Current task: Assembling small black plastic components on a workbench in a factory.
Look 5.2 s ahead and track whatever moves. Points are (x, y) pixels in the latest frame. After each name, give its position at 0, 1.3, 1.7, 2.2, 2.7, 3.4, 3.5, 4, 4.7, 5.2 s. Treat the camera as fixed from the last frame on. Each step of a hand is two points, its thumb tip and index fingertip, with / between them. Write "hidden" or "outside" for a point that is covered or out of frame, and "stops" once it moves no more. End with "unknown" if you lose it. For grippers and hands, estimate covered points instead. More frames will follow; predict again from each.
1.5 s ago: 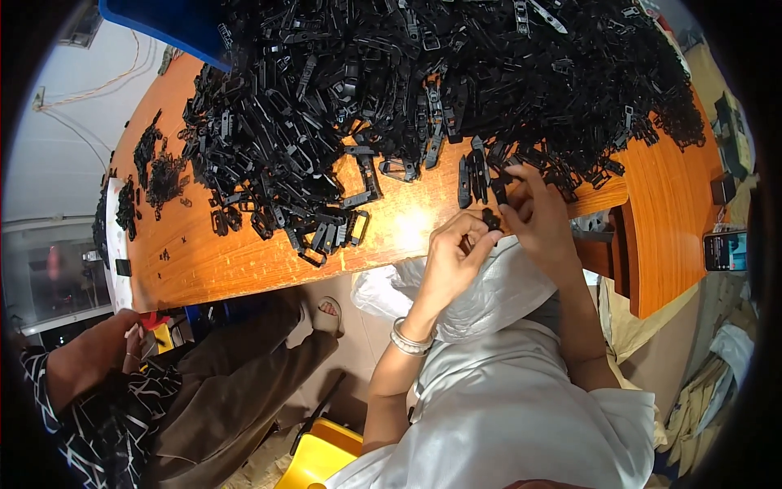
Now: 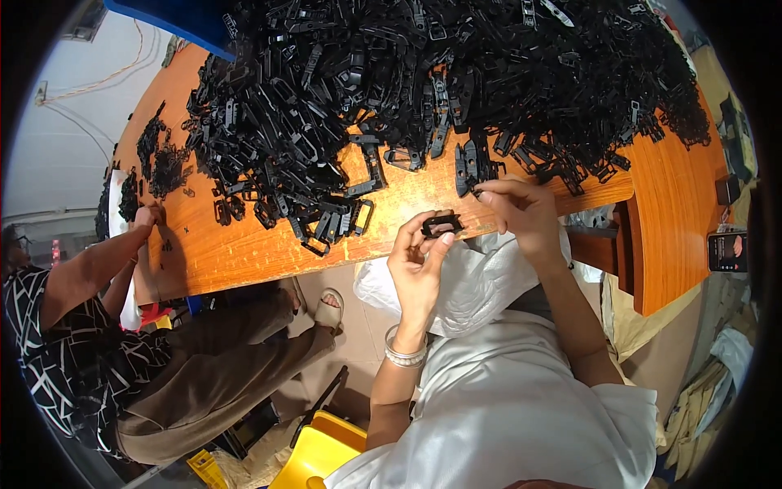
black plastic buckle frame: (441, 225) (484, 222) (476, 223) (460, 236) (459, 224) (455, 222) (455, 222) (455, 217) (454, 220) (443, 265)
black plastic lever: (462, 172) (454, 171) (471, 211) hidden hidden hidden hidden hidden hidden hidden
long black plastic buckle cover: hidden hidden hidden hidden hidden hidden hidden hidden (340, 151) (416, 244)
left hand: (449, 236)/(430, 211) (447, 192)/(439, 190) (449, 208)/(461, 225) (476, 240)/(474, 234) (354, 134)/(350, 129) (367, 143)/(355, 131) (368, 129)/(354, 120) (364, 142)/(347, 126) (349, 164)/(336, 141) (411, 261)/(422, 231)
right hand: (483, 207)/(479, 194) (500, 232)/(500, 223) (496, 225)/(495, 219) (486, 237)/(485, 222) (482, 229)/(479, 218) (476, 227)/(473, 216) (474, 227)/(472, 217) (474, 223)/(473, 214) (474, 230)/(472, 217) (469, 269)/(463, 248)

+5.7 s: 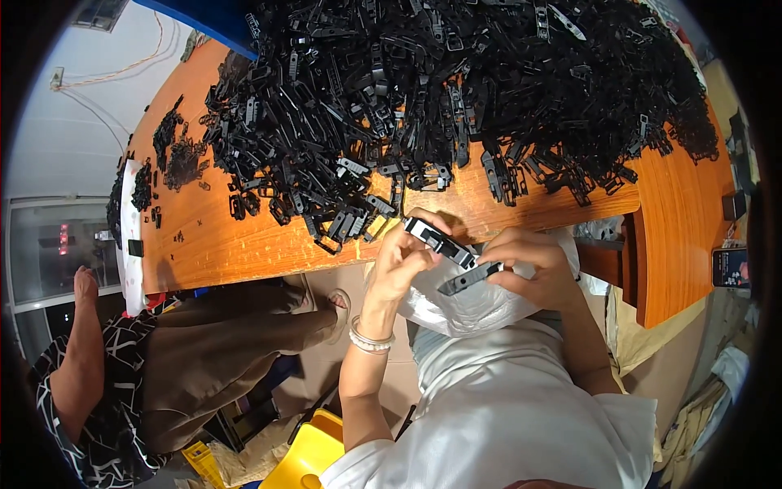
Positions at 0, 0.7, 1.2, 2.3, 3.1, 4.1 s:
black plastic buckle frame: (470, 279) (482, 251) (475, 258) hidden hidden hidden
long black plastic buckle cover: (439, 242) (467, 233) (472, 249) hidden hidden hidden
black plastic buckle frame: hidden hidden hidden (463, 207) (481, 241) (508, 216)
black plastic lever: hidden hidden (492, 177) (492, 177) (492, 177) (472, 178)
left hand: (431, 257)/(438, 232) (461, 263)/(461, 238) (471, 276)/(467, 244) (474, 216)/(464, 189) (470, 230)/(486, 221) (467, 191)/(460, 191)
right hand: (491, 279)/(483, 258) (496, 259)/(492, 239) (501, 254)/(494, 231) (526, 196)/(529, 188) (507, 244)/(491, 232) (523, 229)/(523, 223)

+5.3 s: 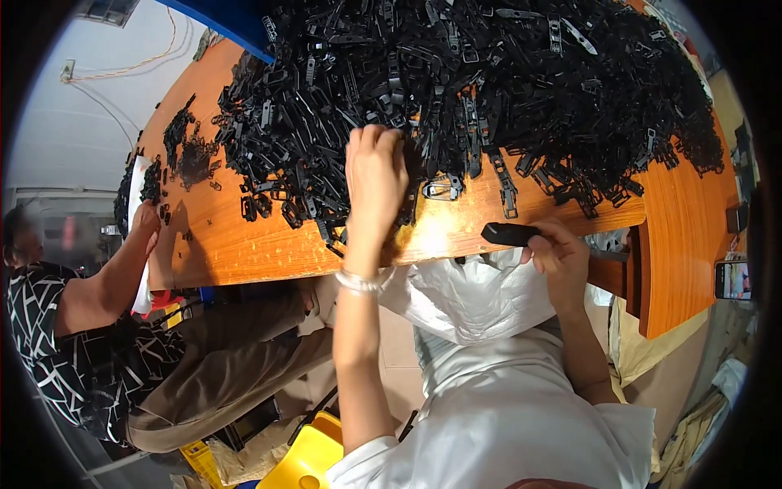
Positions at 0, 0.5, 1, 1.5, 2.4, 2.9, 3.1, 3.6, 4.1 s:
black plastic buckle frame: (511, 233) (499, 239) (476, 267) (482, 254) hidden hidden hidden hidden hidden
long black plastic buckle cover: hidden hidden (464, 233) (479, 234) hidden hidden hidden hidden hidden
black plastic buckle frame: hidden hidden hidden (441, 188) (441, 188) (453, 203) (474, 228) (484, 236) (550, 223)
small black plastic insert: (508, 200) (508, 200) (508, 200) (508, 200) (508, 200) (517, 209) (505, 228) hidden hidden
left hand: (407, 148)/(405, 141) (373, 137)/(366, 132) (468, 213)/(454, 218) (465, 250)/(468, 238) (463, 226)/(459, 209) (452, 218)/(446, 210) (473, 241)/(462, 211) (481, 250)/(475, 224) (483, 180)/(487, 166)
right hand: (531, 240)/(527, 226) (519, 246)/(514, 237) (498, 266)/(495, 250) (499, 260)/(498, 241) (510, 257)/(508, 245) (520, 220)/(529, 213) (511, 237)/(515, 224) (502, 255)/(503, 237) (567, 223)/(555, 219)

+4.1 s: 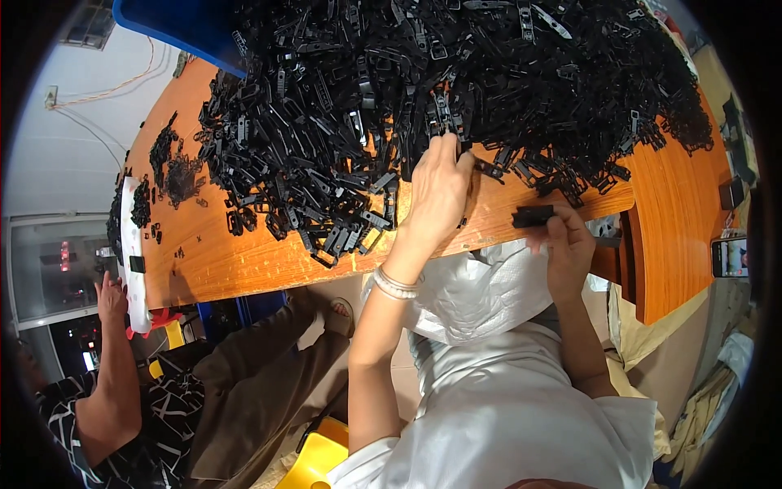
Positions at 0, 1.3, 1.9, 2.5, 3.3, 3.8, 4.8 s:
black plastic buckle frame: (533, 216) (480, 223) (481, 225) (469, 245) (470, 275) hidden hidden
long black plastic buckle cover: hidden (355, 122) (405, 178) (457, 231) hidden hidden hidden
black plastic buckle frame: (446, 215) (446, 215) (446, 215) (446, 215) (446, 215) (445, 211) (460, 231)
left hand: (462, 177)/(465, 163) (364, 135)/(366, 124) (392, 190)/(384, 173) (455, 262)/(449, 224) (463, 269)/(462, 243) (451, 228)/(447, 224) (458, 241)/(451, 214)
right hand: (551, 215)/(539, 211) (504, 228)/(502, 213) (501, 228)/(499, 211) (493, 247)/(489, 225) (492, 268)/(483, 248) (515, 189)/(518, 177) (483, 242)/(478, 228)

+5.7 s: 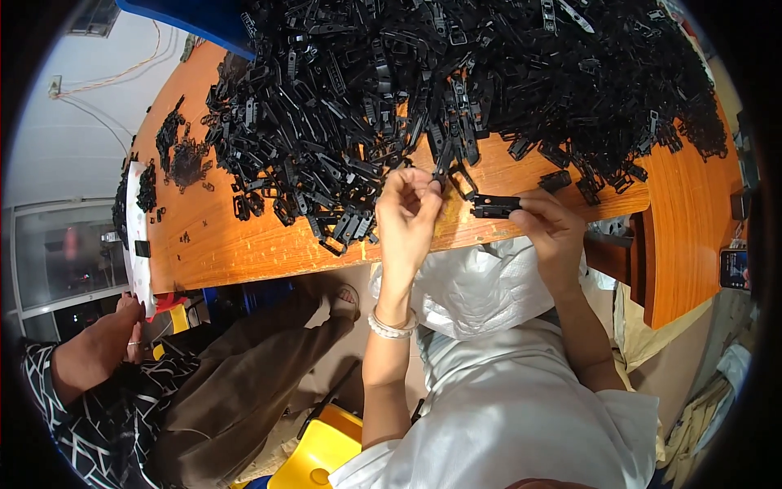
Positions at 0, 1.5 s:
black plastic buckle frame: (495, 207) (492, 228)
left hand: (432, 178)/(429, 175) (496, 224)/(493, 226)
right hand: (514, 214)/(514, 202) (513, 237)/(511, 216)

